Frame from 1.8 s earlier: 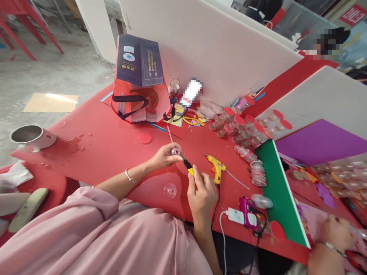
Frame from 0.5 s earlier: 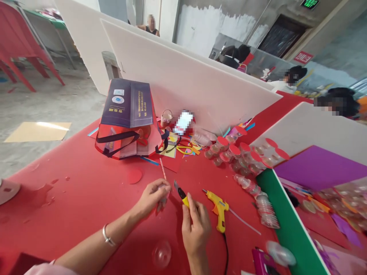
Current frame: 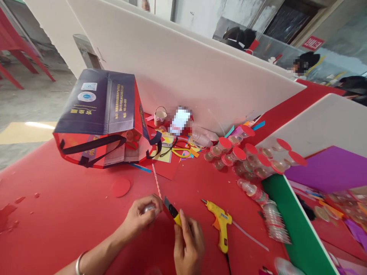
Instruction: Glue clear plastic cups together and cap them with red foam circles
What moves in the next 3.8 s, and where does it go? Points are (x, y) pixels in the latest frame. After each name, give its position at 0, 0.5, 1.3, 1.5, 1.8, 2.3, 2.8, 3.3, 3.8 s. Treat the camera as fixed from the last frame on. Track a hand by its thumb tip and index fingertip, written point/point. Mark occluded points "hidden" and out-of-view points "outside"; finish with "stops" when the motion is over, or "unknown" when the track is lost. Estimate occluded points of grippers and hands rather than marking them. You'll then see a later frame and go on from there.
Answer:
yellow and black utility knife: (175, 214) (175, 214) (178, 216) (175, 217) (176, 219) (175, 219) (173, 220) (175, 222) (172, 228)
left hand: (159, 209)/(158, 212) (157, 207)/(159, 208) (153, 216)/(157, 210) (154, 217)/(157, 210) (157, 214)/(158, 207) (157, 212)/(159, 207) (158, 214)/(160, 202) (161, 220)/(161, 196) (161, 232)/(161, 201)
right hand: (178, 227)/(182, 211) (178, 227)/(181, 211) (180, 229)/(184, 214) (179, 229)/(183, 215) (178, 230)/(183, 216) (177, 231)/(182, 218) (177, 232)/(180, 218) (178, 235)/(181, 220) (175, 239)/(178, 223)

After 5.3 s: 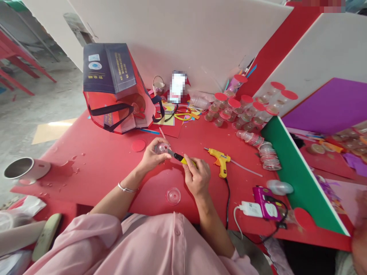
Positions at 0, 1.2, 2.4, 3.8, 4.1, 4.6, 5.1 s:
small clear plastic cup: (162, 149) (161, 149) (162, 150) (163, 149) (163, 148) (169, 151) (170, 149)
yellow and black utility knife: (181, 159) (181, 159) (182, 159) (183, 158) (190, 154) (184, 157) (186, 160)
right hand: (186, 165)/(184, 155) (185, 165)/(185, 155) (186, 165)/(186, 155) (187, 164)/(187, 154) (192, 161)/(193, 153) (188, 164)/(188, 154) (192, 168)/(192, 157)

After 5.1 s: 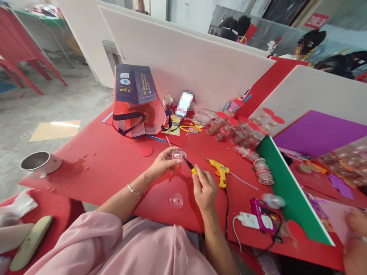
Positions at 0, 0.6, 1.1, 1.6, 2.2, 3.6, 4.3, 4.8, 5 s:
yellow and black utility knife: (192, 167) (191, 169) (199, 165) (192, 167) (193, 169) (190, 170) (191, 171) (190, 170) (193, 169)

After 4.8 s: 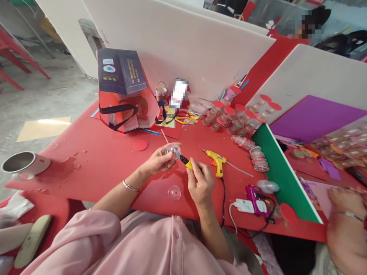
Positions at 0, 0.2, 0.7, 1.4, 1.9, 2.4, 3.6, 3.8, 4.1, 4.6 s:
left hand: (172, 153)/(180, 145) (173, 153)/(180, 145) (173, 153)/(179, 145) (173, 155)/(174, 151) (173, 155)/(177, 146) (175, 157)/(178, 150) stops
right hand: (191, 169)/(192, 159) (192, 169)/(194, 159) (193, 170)/(192, 159) (186, 161)/(184, 154) (174, 154)/(183, 159) (176, 156)/(184, 163) stops

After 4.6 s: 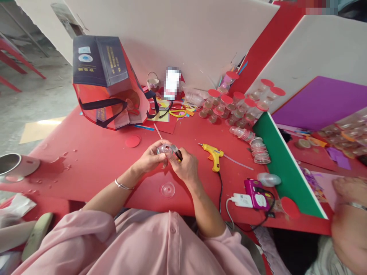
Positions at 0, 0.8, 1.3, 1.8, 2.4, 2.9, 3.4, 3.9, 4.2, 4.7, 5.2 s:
small clear plastic cup: (165, 150) (165, 149) (164, 149) (164, 149) (164, 149) (163, 149) (162, 148) (165, 157) (165, 160) (162, 148) (162, 146)
yellow and black utility knife: (179, 155) (178, 156) (178, 155) (177, 156) (178, 156) (181, 156) (182, 155) (182, 154) (185, 152) (185, 146) (179, 149)
left hand: (165, 155)/(170, 146) (166, 155)/(170, 146) (166, 155)/(169, 145) (167, 155)/(170, 145) (166, 155)/(169, 145) (166, 148)/(167, 145) (170, 151)/(167, 148) (173, 163)/(178, 148) (173, 166)/(179, 155) (170, 154)/(165, 143) (167, 151)/(165, 138)
right hand: (167, 154)/(176, 159) (167, 154)/(176, 160) (167, 154)/(176, 159) (167, 154)/(176, 160) (167, 154)/(176, 160) (172, 150)/(178, 161) (173, 150)/(181, 162) (174, 149)/(178, 157) (172, 150)/(182, 156) (182, 148)/(184, 142) (177, 150)/(175, 148)

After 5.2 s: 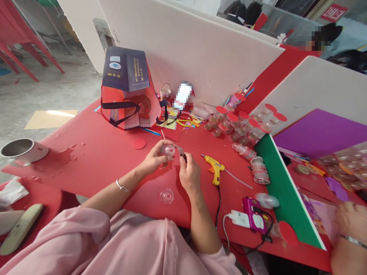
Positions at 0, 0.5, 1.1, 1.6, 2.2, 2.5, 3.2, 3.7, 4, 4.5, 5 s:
small clear plastic cup: (169, 152) (172, 151) (171, 156) (171, 156) (172, 155) (172, 155) (170, 151) (165, 145) stops
yellow and black utility knife: (183, 157) (185, 161) (184, 164) (183, 164) (183, 164) (183, 164) (184, 155) (177, 155) stops
left hand: (173, 158)/(172, 145) (169, 151)/(174, 142) (169, 149)/(177, 150) (169, 150)/(178, 153) (168, 152)/(178, 152) (169, 151)/(178, 153) (172, 154)/(172, 142) (169, 147)/(166, 139) (170, 149)/(166, 138) (165, 144)/(164, 137) (164, 143)/(164, 136)
right hand: (182, 158)/(180, 156) (174, 159)/(181, 164) (173, 160)/(181, 167) (172, 161)/(180, 169) (172, 161)/(180, 169) (172, 161)/(181, 169) (182, 158)/(183, 148) (178, 160)/(177, 148) stops

